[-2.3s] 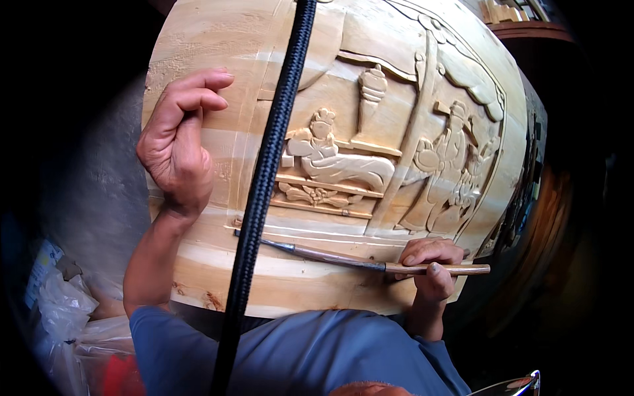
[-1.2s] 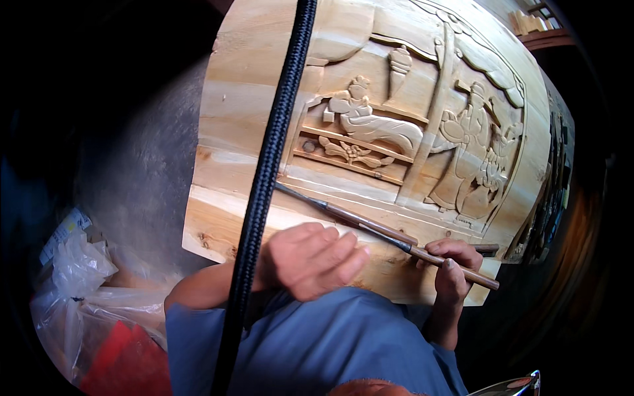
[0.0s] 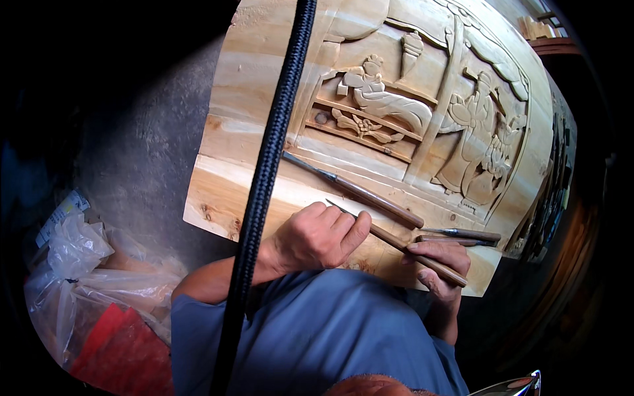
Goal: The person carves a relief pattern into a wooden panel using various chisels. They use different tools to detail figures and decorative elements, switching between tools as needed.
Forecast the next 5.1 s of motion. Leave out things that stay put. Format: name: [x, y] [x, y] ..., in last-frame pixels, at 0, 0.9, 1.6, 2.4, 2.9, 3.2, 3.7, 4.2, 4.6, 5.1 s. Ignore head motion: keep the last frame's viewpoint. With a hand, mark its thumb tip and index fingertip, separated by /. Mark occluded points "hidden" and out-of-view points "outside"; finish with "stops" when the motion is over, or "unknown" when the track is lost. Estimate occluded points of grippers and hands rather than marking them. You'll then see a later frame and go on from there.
thin wooden-handled chisel: [398, 243] [358, 210] [354, 214] [423, 220] [414, 189] [411, 186] [410, 185] [411, 184] [409, 183] [402, 188]
left hand: [351, 230]/[363, 211] [330, 208]/[349, 183] [330, 211]/[342, 197] [392, 200]/[409, 174] [392, 179]/[404, 144] [392, 175]/[405, 140] [391, 174]/[403, 138] [395, 181]/[403, 139] [394, 180]/[402, 139] [385, 175]/[389, 130]
right hand: [418, 277]/[412, 244] [403, 217]/[410, 203] [406, 269]/[420, 268] [461, 344]/[436, 288] [465, 333]/[423, 256] [463, 326]/[421, 252] [467, 316]/[422, 244] [466, 316]/[420, 242] [466, 314]/[420, 242] [376, 179]/[380, 207]

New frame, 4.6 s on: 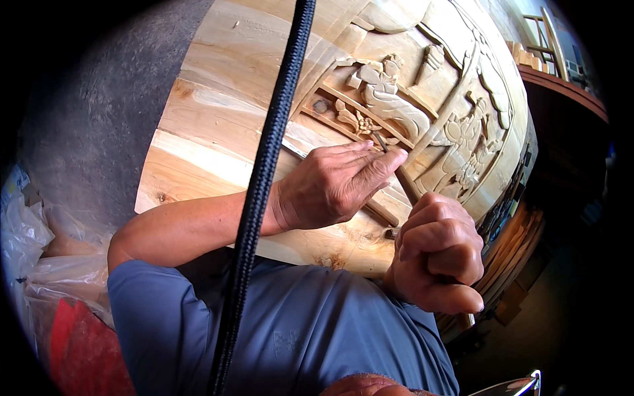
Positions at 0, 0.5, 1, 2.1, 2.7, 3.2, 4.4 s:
thin wooden-handled chisel: [417, 202] [415, 209] [407, 215] [428, 202] [407, 208] [440, 228] [444, 205]
left hand: [383, 183]/[405, 149] [376, 177]/[395, 136] [369, 180]/[390, 134] [375, 185]/[404, 141] [371, 177]/[396, 136] [389, 212]/[426, 166] [384, 210]/[416, 156]
right hand: [472, 327]/[425, 261] [472, 252]/[409, 235] [438, 229]/[398, 230] [497, 282]/[440, 249] [426, 227]/[394, 233] [484, 316]/[451, 280] [519, 292]/[468, 261]

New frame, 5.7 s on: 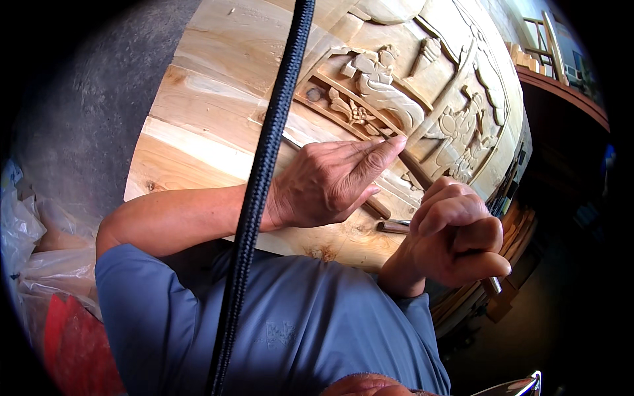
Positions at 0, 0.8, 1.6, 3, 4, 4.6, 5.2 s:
thin wooden-handled chisel: [432, 192] [405, 205] [418, 210] [425, 193] [408, 195] [399, 211] [400, 204]
left hand: [373, 187]/[405, 134] [375, 190]/[411, 134] [373, 205]/[416, 157] [369, 196]/[408, 140] [375, 186]/[403, 132] [352, 202]/[387, 183] [349, 174]/[382, 165]
right hand: [509, 284]/[453, 240] [426, 296]/[400, 249] [448, 332]/[440, 270] [499, 283]/[450, 241] [457, 270]/[418, 229] [484, 265]/[434, 243] [432, 240]/[407, 205]

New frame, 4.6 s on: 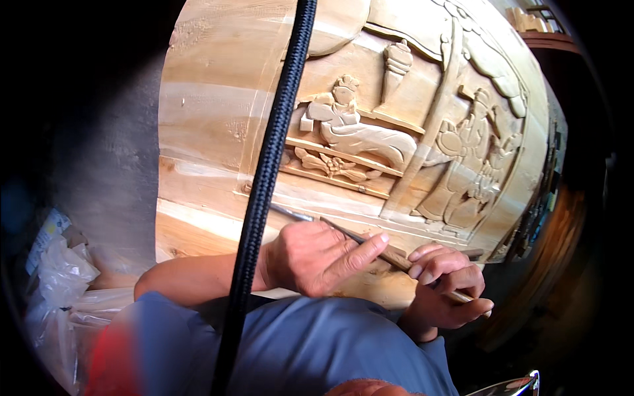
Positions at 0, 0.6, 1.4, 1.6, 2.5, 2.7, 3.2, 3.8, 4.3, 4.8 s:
thin wooden-handled chisel: [396, 259] [399, 251] [391, 292] [412, 289] [403, 254] [404, 251] [365, 258] [370, 268] [373, 262] [354, 261]
left hand: [352, 251]/[380, 231] [347, 223]/[374, 212] [302, 257]/[318, 256] [352, 286]/[372, 288] [360, 209]/[386, 186] [359, 209]/[385, 184] [353, 212]/[373, 186] [363, 219]/[388, 201] [354, 216]/[376, 196] [349, 216]/[370, 199]
right hand: [497, 314]/[442, 289] [431, 291]/[411, 248] [412, 307]/[399, 291] [428, 313]/[422, 294] [400, 284]/[409, 289] [401, 283]/[415, 290] [350, 294]/[356, 288] [357, 303]/[357, 300] [363, 299]/[366, 297] [342, 301]/[343, 293]

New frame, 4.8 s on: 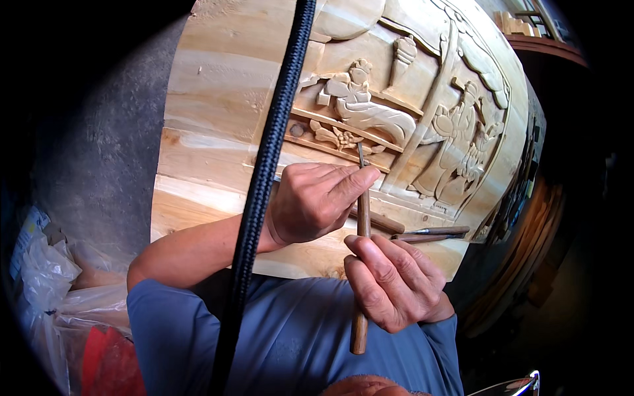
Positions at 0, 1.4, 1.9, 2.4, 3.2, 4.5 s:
thin wooden-handled chisel: [364, 228] [479, 228] [454, 251] [416, 244] [425, 159] [388, 76]
left hand: [352, 189]/[374, 170] [367, 248]/[386, 238] [358, 239]/[385, 229] [367, 228]/[395, 209] [388, 222]/[390, 132] [357, 127]/[346, 118]
right hand: [357, 266]/[358, 257] [469, 263]/[484, 262] [461, 289]/[474, 273] [433, 271]/[443, 259] [470, 153]/[460, 141] [428, 7]/[405, 21]

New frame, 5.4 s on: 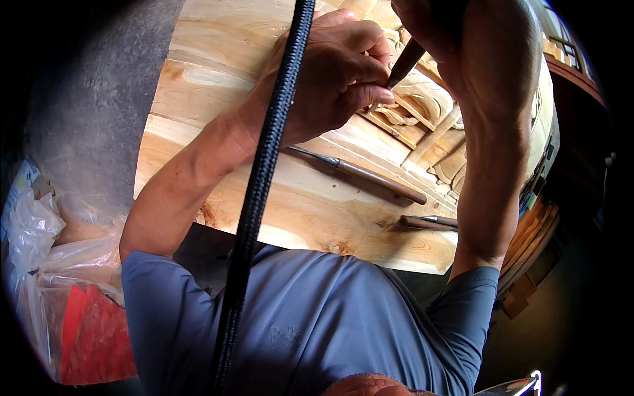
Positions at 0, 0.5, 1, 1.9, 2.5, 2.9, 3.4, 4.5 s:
thin wooden-handled chisel: [414, 49] [413, 47] [402, 37] [482, 74] [477, 72] [533, 208] [505, 258] [495, 243]
left hand: [383, 96]/[376, 83] [382, 92]/[371, 83] [380, 90]/[361, 87] [368, 67]/[374, 62] [338, 98]/[355, 101] [330, 109]/[355, 105] [352, 77]/[356, 73] [413, 200]/[423, 195]

